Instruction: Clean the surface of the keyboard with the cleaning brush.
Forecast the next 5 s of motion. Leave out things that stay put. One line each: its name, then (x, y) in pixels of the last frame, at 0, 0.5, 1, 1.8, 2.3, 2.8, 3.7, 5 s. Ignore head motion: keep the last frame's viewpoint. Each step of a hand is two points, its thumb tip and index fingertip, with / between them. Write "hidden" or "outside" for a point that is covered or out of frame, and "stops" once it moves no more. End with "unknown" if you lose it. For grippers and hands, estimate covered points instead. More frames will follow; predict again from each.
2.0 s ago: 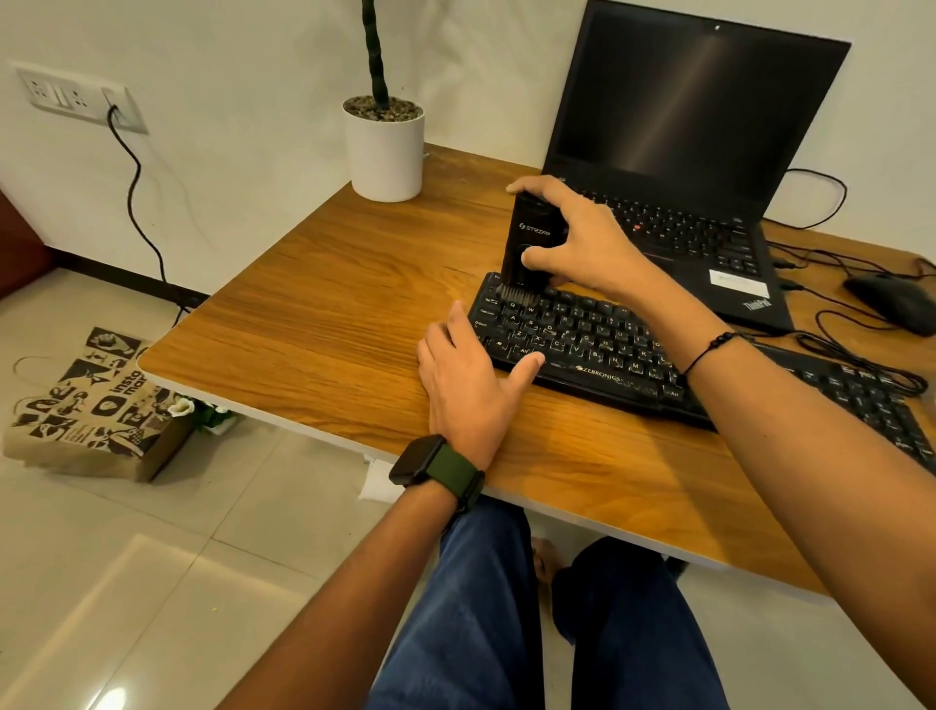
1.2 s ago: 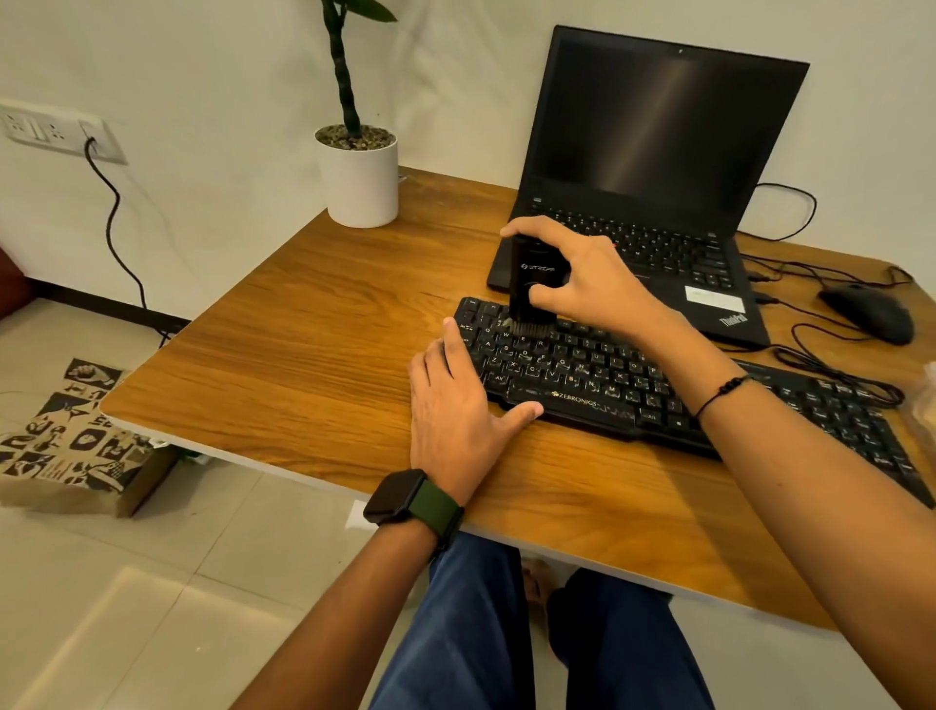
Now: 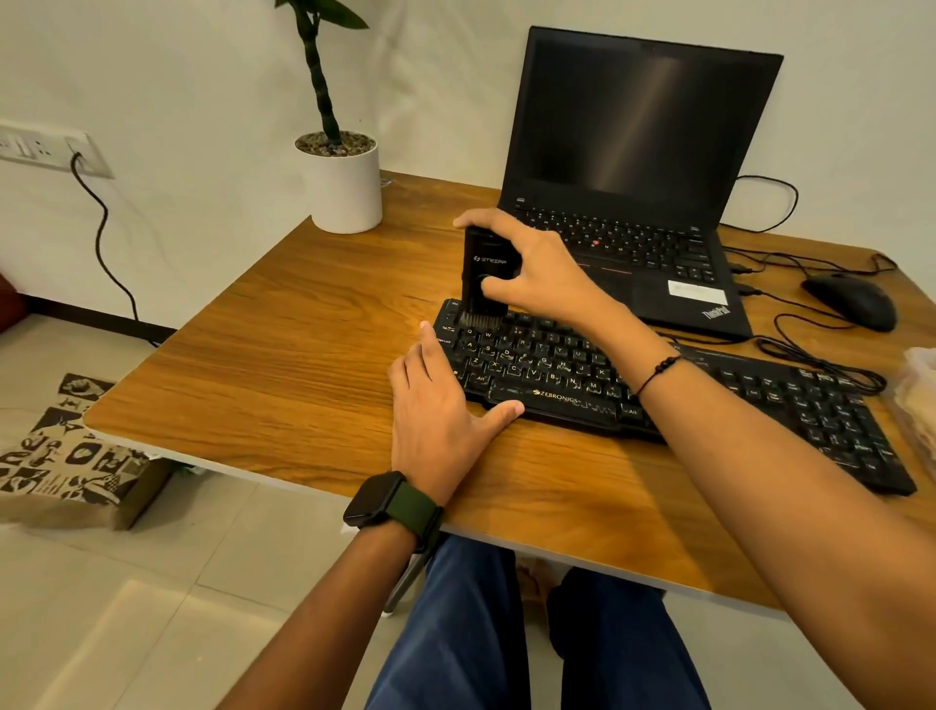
black cleaning brush: (487, 275) (587, 295) (480, 290) (520, 283) (547, 300) (541, 295) (560, 318) (460, 300)
right hand: (485, 282)/(458, 224) (583, 303)/(565, 240) (479, 298)/(447, 236) (515, 293)/(491, 225) (544, 309)/(518, 244) (536, 302)/(515, 235) (555, 325)/(532, 256) (460, 305)/(421, 247)

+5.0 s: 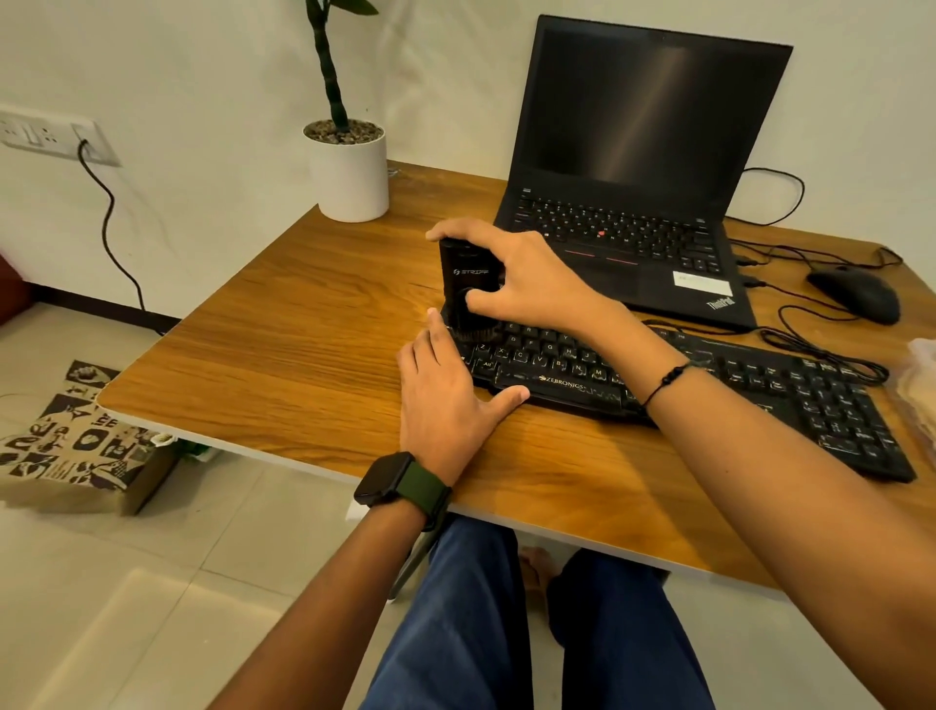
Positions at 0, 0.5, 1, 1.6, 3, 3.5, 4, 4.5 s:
black cleaning brush: (469, 285) (490, 255) (495, 289) (515, 271) (553, 287) (566, 295) (588, 282) (593, 302)
right hand: (469, 291)/(431, 232) (489, 260)/(458, 202) (492, 297)/(466, 234) (511, 279)/(492, 216) (551, 292)/(533, 227) (562, 299)/(540, 237) (585, 289)/(569, 220) (586, 310)/(571, 244)

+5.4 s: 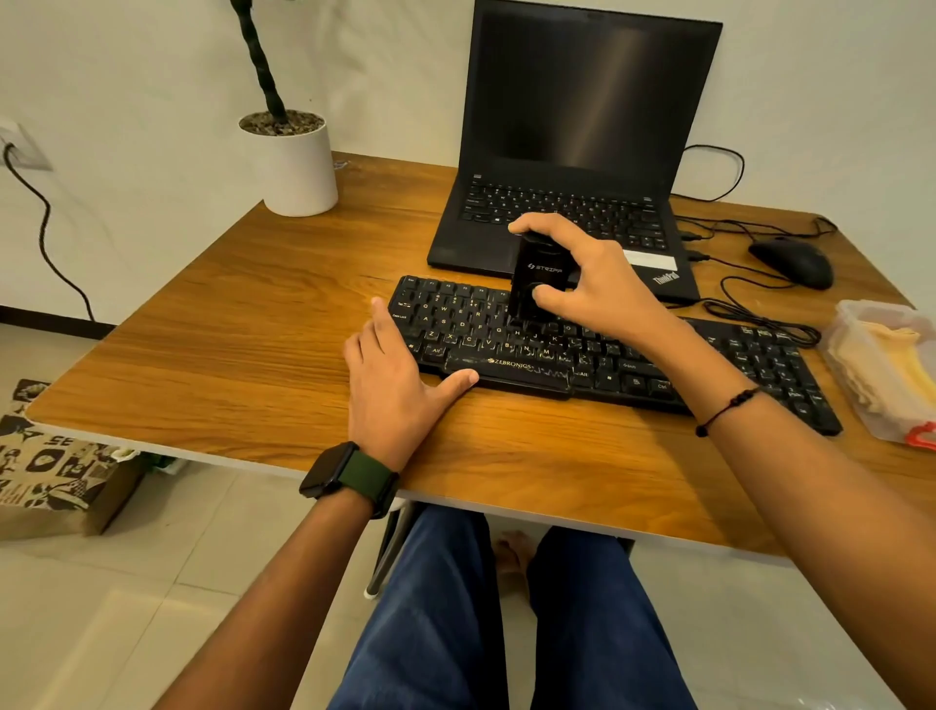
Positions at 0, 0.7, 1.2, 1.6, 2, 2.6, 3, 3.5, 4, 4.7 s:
black cleaning brush: (538, 284) (552, 257) (542, 298) (525, 288) (583, 296) (526, 291) (572, 290) (538, 292) (554, 266) (571, 263)
right hand: (536, 291)/(512, 227) (547, 265)/(529, 198) (536, 307)/(511, 240) (524, 297)/(493, 233) (578, 304)/(552, 239) (526, 299)/(480, 239) (570, 295)/(535, 231) (535, 299)/(501, 236) (550, 274)/(531, 209) (563, 272)/(550, 203)

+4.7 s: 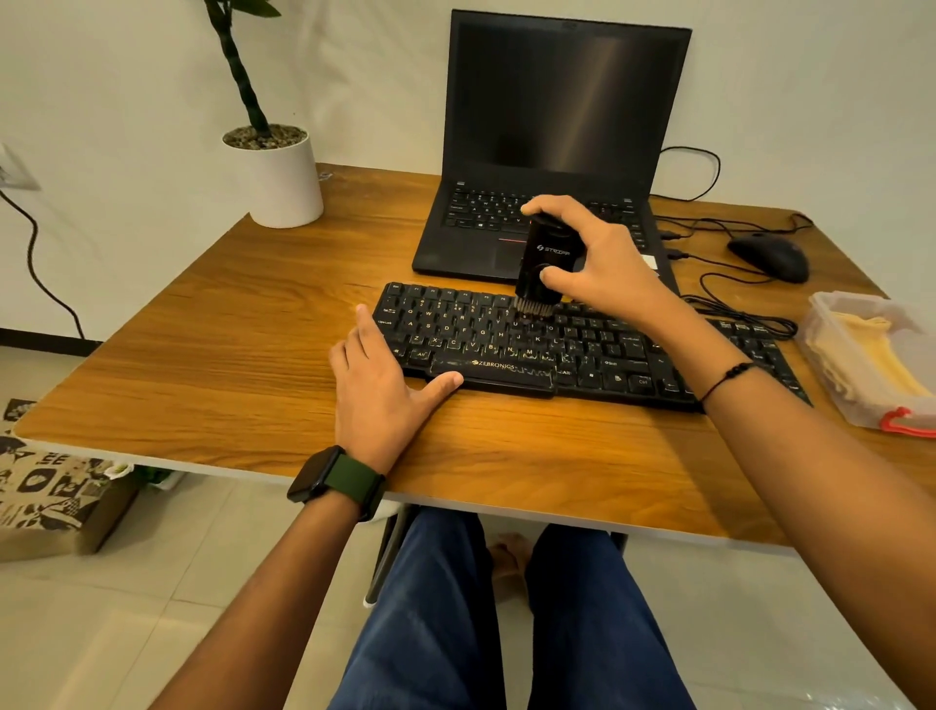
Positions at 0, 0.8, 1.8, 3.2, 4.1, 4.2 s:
black cleaning brush: (548, 265) (557, 271) (558, 264) (568, 274) (582, 269) (562, 274)
right hand: (542, 274)/(526, 207) (552, 278)/(535, 212) (551, 270)/(536, 201) (563, 278)/(538, 217) (582, 274)/(547, 219) (563, 279)/(529, 225)

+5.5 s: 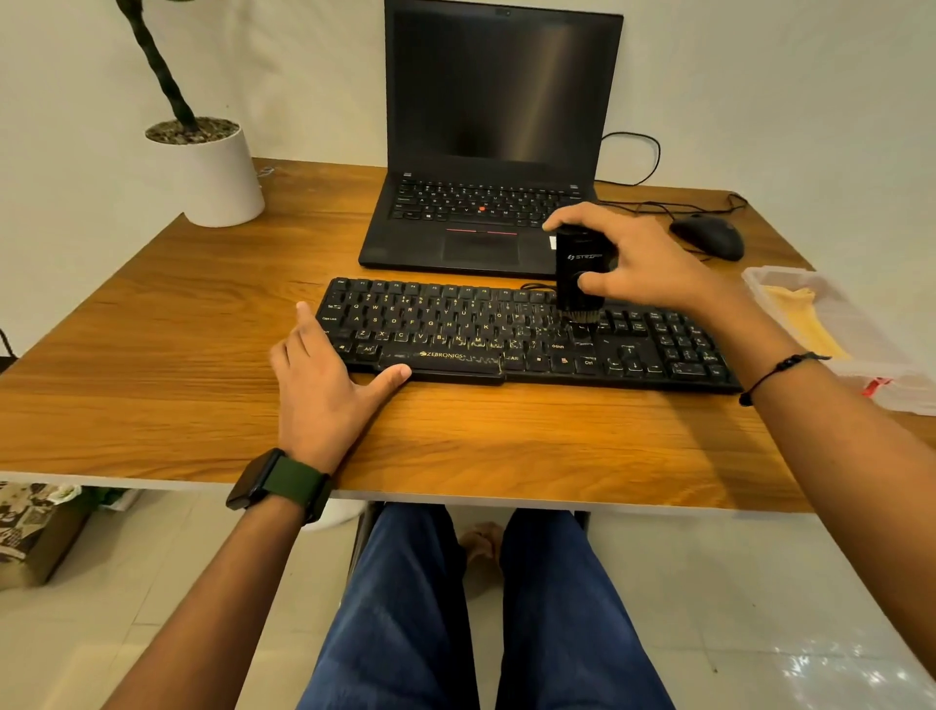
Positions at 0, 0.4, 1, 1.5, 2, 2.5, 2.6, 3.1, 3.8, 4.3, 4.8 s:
black cleaning brush: (582, 272) (535, 273) (536, 270) (512, 261) (557, 277) (518, 273) (514, 277) (603, 282) (553, 288) (536, 277) (563, 290)
right hand: (580, 281)/(545, 225) (532, 280)/(502, 221) (533, 277)/(504, 216) (509, 266)/(473, 205) (554, 283)/(519, 227) (516, 276)/(476, 219) (514, 281)/(475, 223) (598, 292)/(568, 228) (551, 296)/(518, 235) (534, 284)/(498, 219) (559, 295)/(516, 241)

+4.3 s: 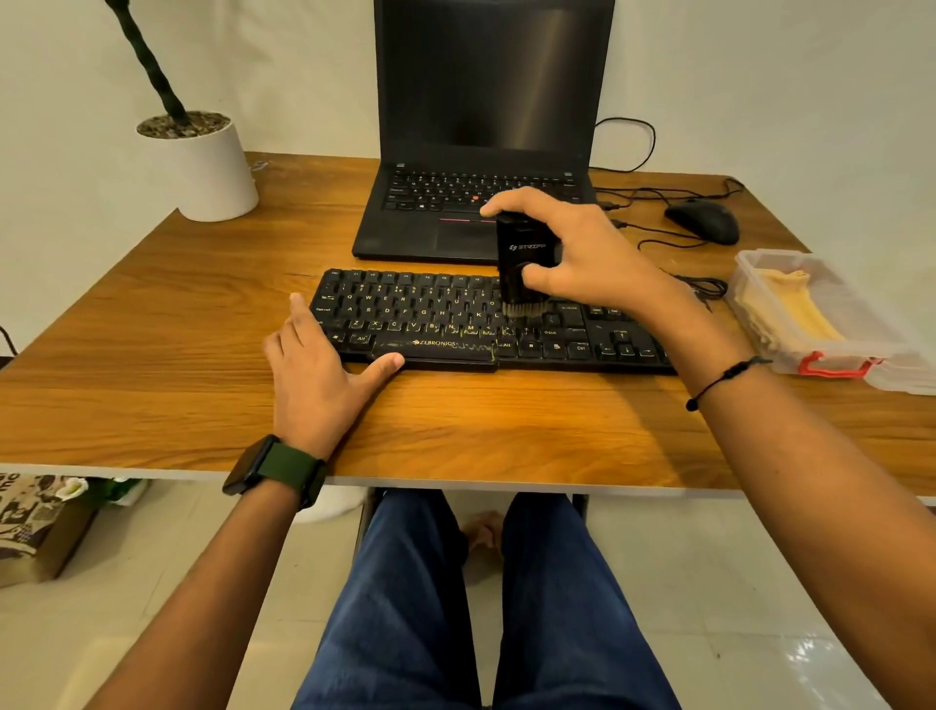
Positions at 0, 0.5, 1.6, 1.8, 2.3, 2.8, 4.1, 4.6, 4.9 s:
black cleaning brush: (525, 263) (553, 275) (532, 273) (543, 275) (558, 270) (576, 251) (594, 279) (587, 270) (592, 284)
right hand: (523, 270)/(486, 206) (549, 281)/(505, 228) (528, 279)/(492, 218) (538, 277)/(502, 217) (552, 276)/(523, 212) (573, 260)/(548, 193) (588, 293)/(565, 220) (581, 277)/(568, 201) (583, 293)/(564, 219)

